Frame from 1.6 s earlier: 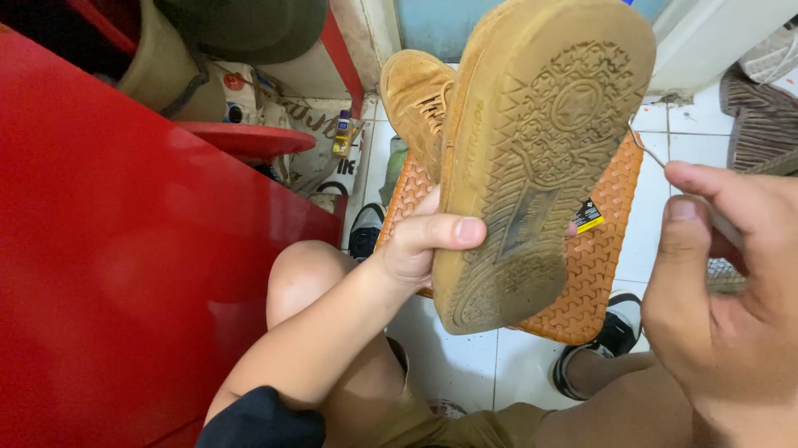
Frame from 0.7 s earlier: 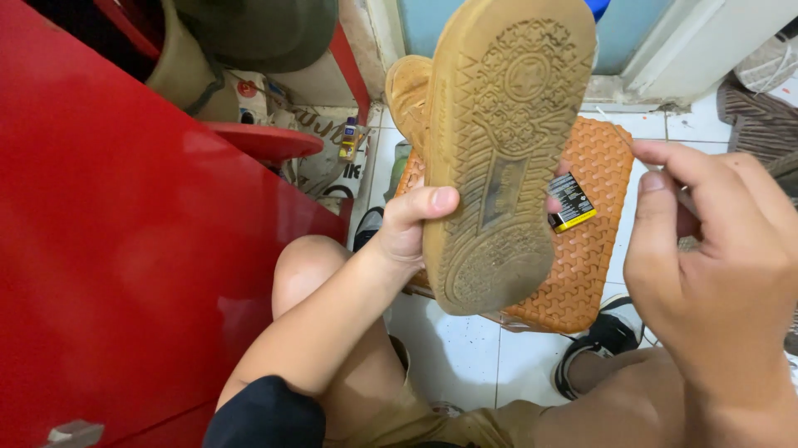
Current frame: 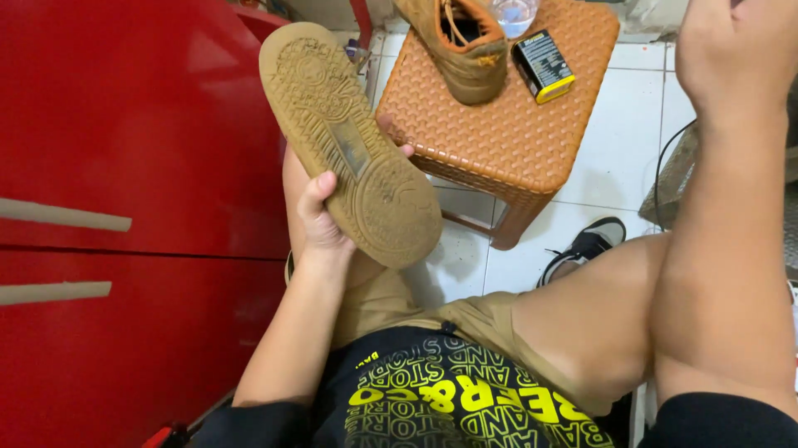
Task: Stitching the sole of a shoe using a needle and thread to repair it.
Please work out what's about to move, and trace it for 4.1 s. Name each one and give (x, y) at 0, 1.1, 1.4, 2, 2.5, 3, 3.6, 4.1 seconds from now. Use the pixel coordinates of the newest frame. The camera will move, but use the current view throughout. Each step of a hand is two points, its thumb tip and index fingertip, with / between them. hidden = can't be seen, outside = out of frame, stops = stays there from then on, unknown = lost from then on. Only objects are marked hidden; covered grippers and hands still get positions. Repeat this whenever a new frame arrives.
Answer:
tan suede sneaker: (347, 143) (336, 174) (314, 160) (303, 132) (243, 76) (151, 100) (290, 70) (312, 69)
hooked metal pick: hidden (550, 282) (503, 258) (445, 159) (358, 192) (361, 223) (394, 110) (365, 114)
left hand: (336, 175)/(368, 116) (319, 166)/(356, 154) (293, 166)/(338, 150) (256, 105)/(333, 119) (185, 70)/(273, 54) (99, 119)/(203, 86) (243, 57)/(320, 43) (266, 50)/(333, 24)
right hand: outside/(734, 11) (538, 300)/(550, 288) (499, 266)/(511, 259) (451, 162)/(441, 146) (366, 198)/(355, 186) (364, 236)/(355, 217) (403, 105)/(395, 103) (380, 108)/(366, 107)

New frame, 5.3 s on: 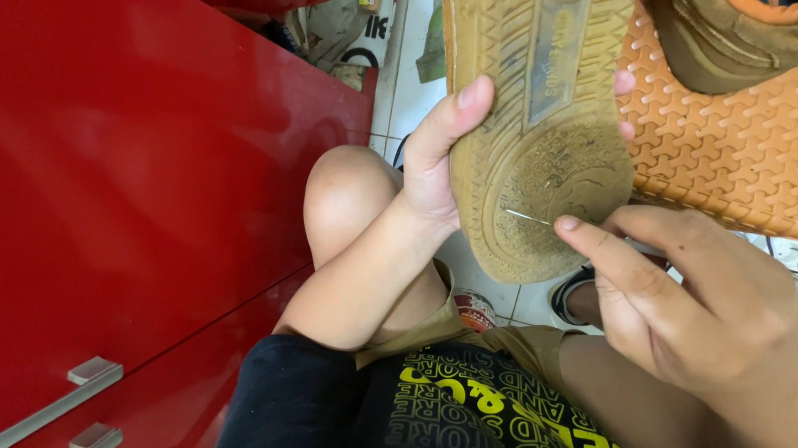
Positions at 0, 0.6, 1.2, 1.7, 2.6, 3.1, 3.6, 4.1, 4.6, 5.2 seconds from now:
hooked metal pick: (561, 229) (557, 229) (555, 231) (560, 221) (566, 234) (566, 234) (565, 234) (562, 237) (554, 237) (548, 245)
left hand: (483, 86)/(557, 67) (483, 86)/(568, 66) (481, 87)/(556, 69) (477, 83)/(548, 70) (464, 72)/(545, 54) (463, 72)/(542, 54) (463, 73)/(538, 53) (460, 68)/(527, 50) (464, 65)/(534, 47) (463, 70)/(538, 53)
right hand: (622, 247)/(569, 221) (620, 248)/(565, 225) (621, 245)/(567, 227) (610, 234)/(570, 219) (629, 243)/(574, 231) (629, 250)/(574, 229) (629, 250)/(572, 232) (628, 255)/(568, 236) (617, 242)/(558, 236) (613, 253)/(557, 244)

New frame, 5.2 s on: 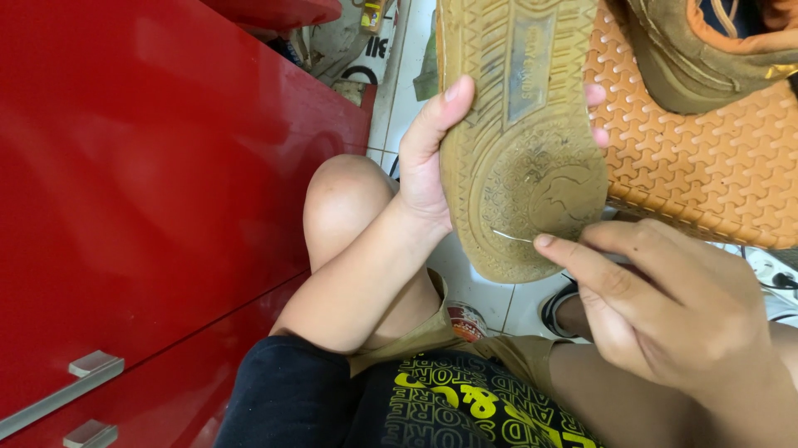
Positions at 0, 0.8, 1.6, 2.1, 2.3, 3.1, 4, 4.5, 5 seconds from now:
hooked metal pick: (541, 244) (582, 208) (578, 226) (564, 235) (564, 234) (561, 238) (559, 241) (559, 248) (572, 242)
left hand: (465, 84)/(532, 71) (467, 97)/(534, 77) (444, 84)/(503, 59) (440, 75)/(503, 52) (441, 75)/(538, 51) (442, 76)/(522, 51) (442, 74)/(520, 51) (448, 75)/(536, 53) (442, 75)/(543, 51)
right hand: (600, 251)/(549, 242) (627, 215)/(591, 205) (625, 227)/(585, 225) (621, 237)/(571, 235) (613, 234)/(571, 234) (608, 239)/(566, 238) (611, 245)/(565, 243) (603, 254)/(565, 249) (618, 247)/(577, 238)

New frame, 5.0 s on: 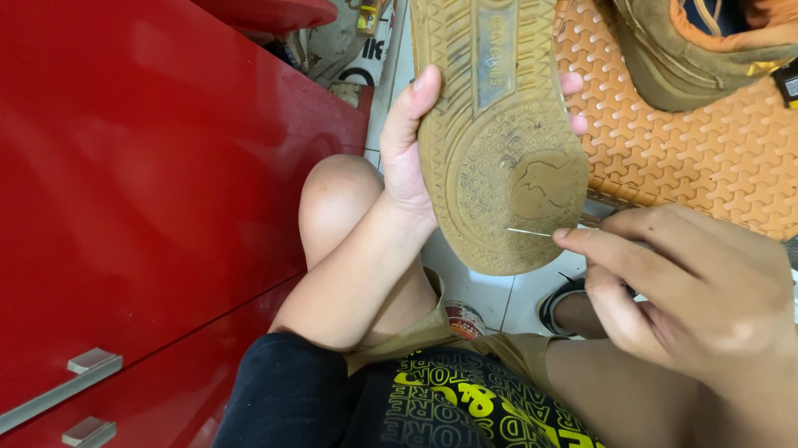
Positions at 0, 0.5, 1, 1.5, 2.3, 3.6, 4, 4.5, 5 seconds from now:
tan suede sneaker: (496, 116) (497, 115) (496, 115) (496, 114) (498, 114) (548, 123) (566, 126) stops
hooked metal pick: (560, 236) (558, 235) (561, 237) (559, 234) (560, 237) (571, 201) stops
left hand: (432, 75)/(531, 51) (432, 74)/(504, 49) (432, 73)/(510, 52) (432, 73)/(505, 51) (435, 73)/(506, 51) (491, 125)/(559, 120) (505, 141)/(572, 138) stops
right hand: (604, 242)/(564, 233) (598, 241)/(562, 234) (600, 247)/(566, 234) (595, 244)/(564, 236) (601, 244)/(562, 234) (627, 220)/(581, 200) (628, 220)/(580, 200) (630, 219)/(578, 200) (619, 220)/(580, 199)

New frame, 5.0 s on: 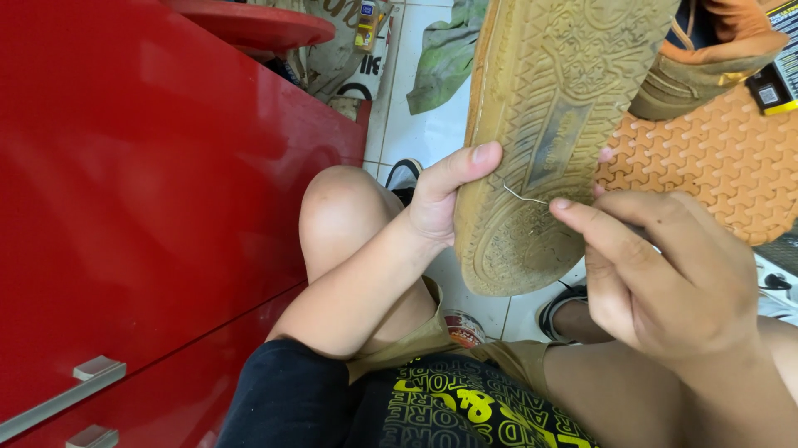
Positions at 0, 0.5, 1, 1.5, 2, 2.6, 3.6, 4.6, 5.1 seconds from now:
tan suede sneaker: (551, 134) (553, 135) (552, 135) (535, 132) (531, 130) hidden hidden hidden hidden
hooked metal pick: (555, 205) (558, 204) (579, 185) (592, 190) (665, 161) (737, 154) (709, 180) (726, 203) (706, 198)
left hand: (494, 150)/(556, 146) (495, 149)/(559, 148) (494, 154)/(562, 145) (472, 141)/(527, 123) (470, 138)/(567, 113) unknown
right hand: (602, 223)/(564, 204) (606, 217)/(567, 203) (632, 203)/(586, 184) (622, 197)/(609, 189) (682, 181)/(678, 157) (761, 166)/(749, 152) (730, 193)/(720, 182) (733, 224)/(756, 188) (708, 222)/(719, 188)

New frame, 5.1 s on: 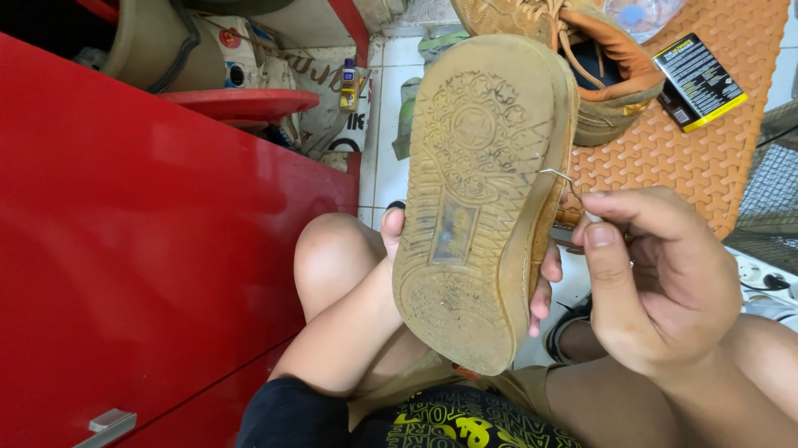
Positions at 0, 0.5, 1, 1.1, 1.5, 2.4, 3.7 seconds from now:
right hand: (595, 233)/(596, 205) (591, 237)/(594, 206) (583, 238)/(592, 205) (582, 236)/(593, 203) (588, 225)/(594, 207) (607, 205)/(606, 199) (618, 213)/(614, 212)

